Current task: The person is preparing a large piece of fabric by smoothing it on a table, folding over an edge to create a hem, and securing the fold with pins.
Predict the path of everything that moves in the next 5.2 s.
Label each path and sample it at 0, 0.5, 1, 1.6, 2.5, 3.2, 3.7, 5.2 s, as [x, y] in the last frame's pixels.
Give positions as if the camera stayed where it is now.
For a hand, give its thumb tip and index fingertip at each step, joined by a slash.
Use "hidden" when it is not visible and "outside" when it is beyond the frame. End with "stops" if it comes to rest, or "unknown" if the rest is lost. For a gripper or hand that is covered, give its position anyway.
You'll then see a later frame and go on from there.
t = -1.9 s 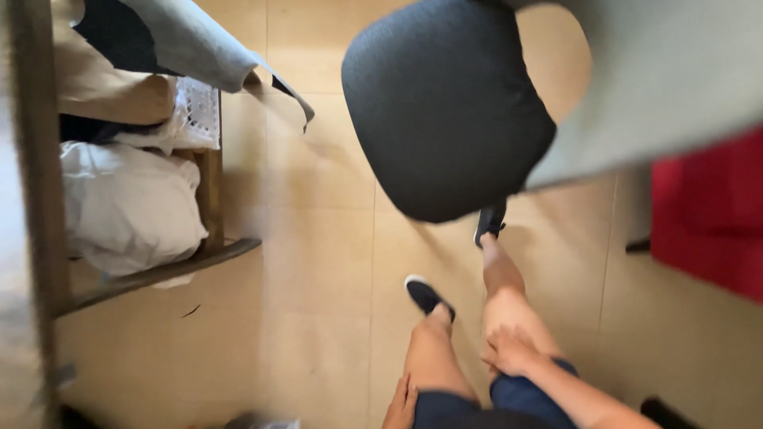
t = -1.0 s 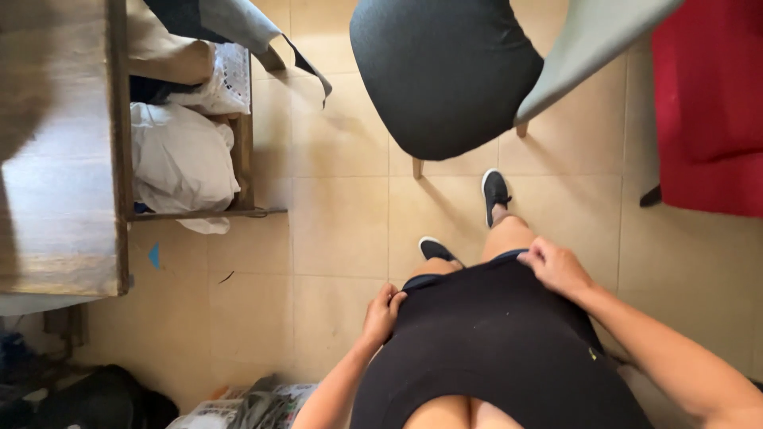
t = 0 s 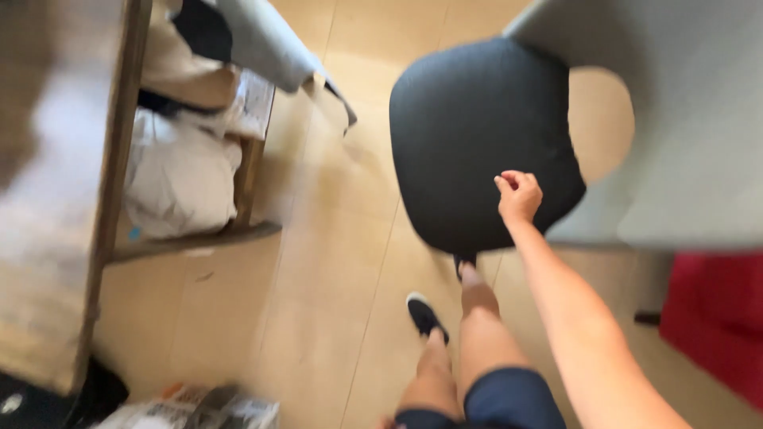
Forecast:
large two-tone grey fabric piece: [256, 38] [256, 38] [256, 38] [256, 38] [256, 38] outside [57, 128] [100, 81]
right hand: [496, 179]/[502, 176] [475, 140]/[484, 139] [478, 310]/[483, 320] outside [92, 329]/[111, 324] outside outside outside

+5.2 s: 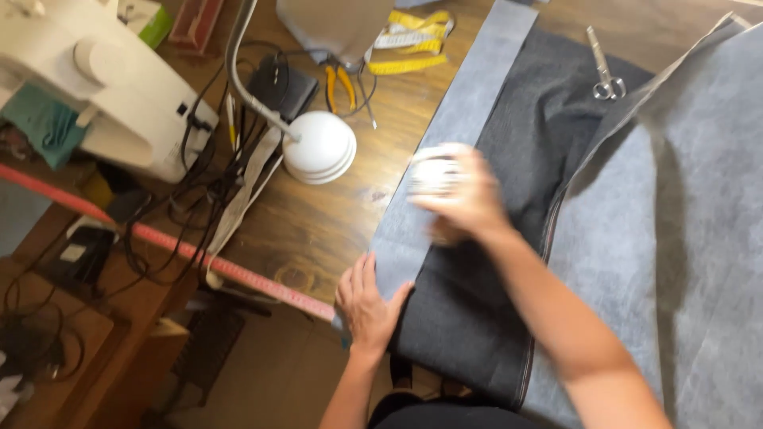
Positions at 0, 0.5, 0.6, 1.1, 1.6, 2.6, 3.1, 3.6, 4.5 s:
large two-tone grey fabric piece: [620, 226] [620, 226] [620, 226] [620, 226] [620, 226] [693, 220] [644, 255] [646, 226] [635, 264]
long grey fabric strip: [459, 125] [441, 160] [457, 143] [470, 166] [473, 179] [706, 26] [685, 210] [739, 155] [442, 264]
crocheted pincushion with pink tassel: [436, 179] [369, 173] stops
metal scissors: [603, 69] [603, 69] [603, 69] [583, 73] [600, 175] hidden hidden outside hidden
left hand: [411, 285]/[372, 256] [400, 273]/[370, 260] [398, 272]/[382, 269] [417, 283]/[421, 274] [425, 250]/[415, 245] outside [557, 300]/[562, 279] [587, 124]/[579, 121] [390, 281]/[382, 286]
right hand: [415, 205]/[443, 151] [414, 135]/[432, 114] [500, 97]/[504, 86] [586, 87]/[607, 82] [569, 207]/[605, 221] unknown

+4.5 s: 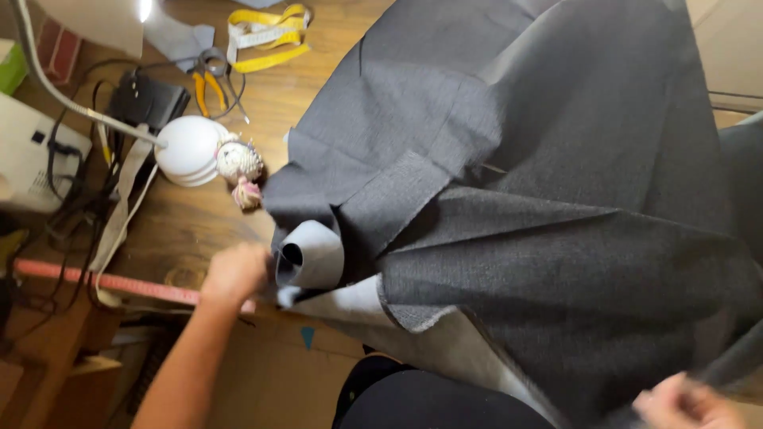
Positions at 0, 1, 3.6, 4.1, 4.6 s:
large two-tone grey fabric piece: [525, 203] [509, 82] [536, 162] [443, 167] [367, 156]
long grey fabric strip: [340, 236] [345, 160] [307, 170] [293, 191] [302, 188]
metal scissors: hidden [613, 64] hidden hidden [487, 145]
left hand: [271, 256]/[268, 263] [464, 130]/[452, 91] [323, 203]/[301, 172] [257, 229]/[265, 225] [246, 267]/[241, 275]

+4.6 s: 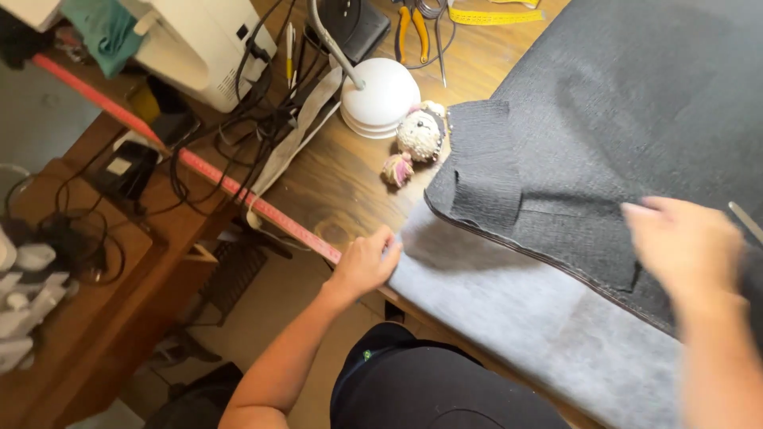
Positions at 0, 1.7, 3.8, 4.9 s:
large two-tone grey fabric piece: [608, 191] [576, 215] stops
long grey fabric strip: [489, 185] [625, 392] [579, 330] [550, 302]
metal scissors: [748, 224] outside hidden hidden
left hand: [398, 245]/[387, 249] [579, 361]/[560, 343] [414, 235]/[404, 231] [422, 223]/[414, 225]
right hand: [629, 213]/[651, 210] [604, 373]/[606, 349] unknown

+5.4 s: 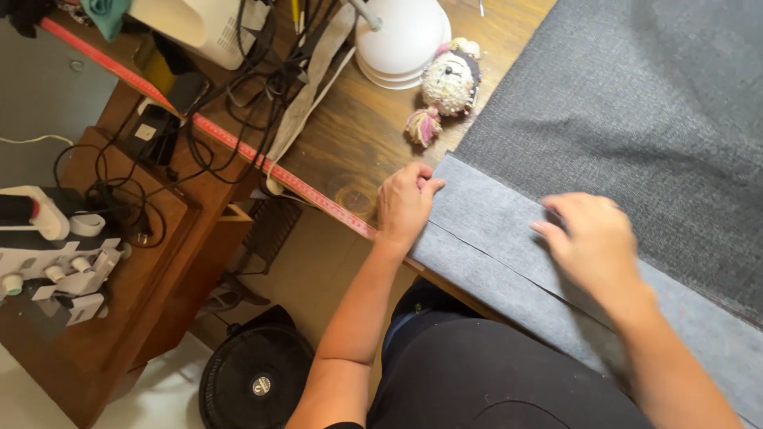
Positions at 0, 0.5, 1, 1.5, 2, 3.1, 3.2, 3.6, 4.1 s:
large two-tone grey fabric piece: [638, 173] [638, 173] [638, 173] [618, 190] [621, 208] [652, 205] [644, 209] [601, 226] [601, 226]
long grey fabric strip: [560, 265] [561, 268] [561, 275] [565, 293] [564, 318] [579, 300] [575, 300] [570, 293] [585, 297]
left hand: [443, 182]/[431, 178] [453, 186]/[437, 165] [454, 185]/[439, 185] [440, 209]/[424, 211] [438, 223]/[424, 222] [449, 198]/[437, 202] [450, 203]/[439, 207] [451, 201]/[441, 206] [453, 207]/[436, 201]
right hand: [540, 226]/[552, 206] [515, 209]/[530, 200] [520, 212]/[528, 205] [517, 248]/[529, 233] [610, 324]/[626, 334] [630, 300]/[648, 301] [628, 297]/[647, 303] [618, 289]/[644, 282] [511, 302]/[505, 284]

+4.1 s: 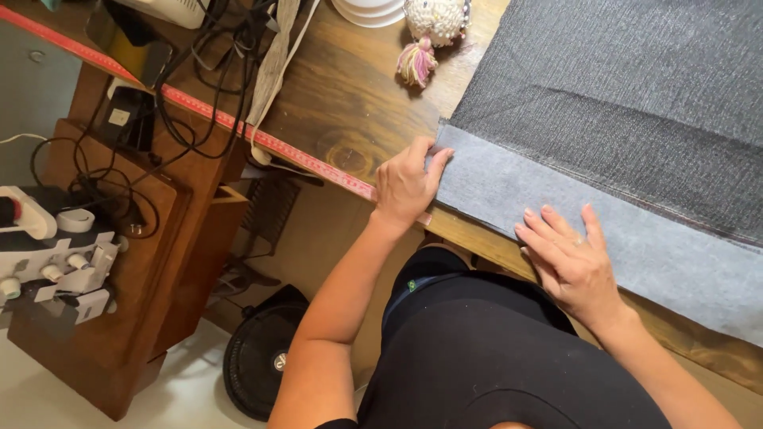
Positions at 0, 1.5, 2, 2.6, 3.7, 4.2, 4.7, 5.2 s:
long grey fabric strip: [602, 232] [591, 229] [603, 225] [606, 230] outside [688, 230] [625, 264] [573, 220]
left hand: [451, 154]/[431, 151] [495, 207]/[481, 161] [482, 185]/[455, 134] [417, 173]/[434, 184] [735, 177]/[743, 150] [449, 191]/[466, 180] [461, 168]/[463, 158] [445, 155]/[428, 145]
right hand: [522, 248]/[514, 230] [583, 195]/[577, 189] [549, 250]/[519, 237] [554, 248]/[538, 213] [738, 82]/outside unknown

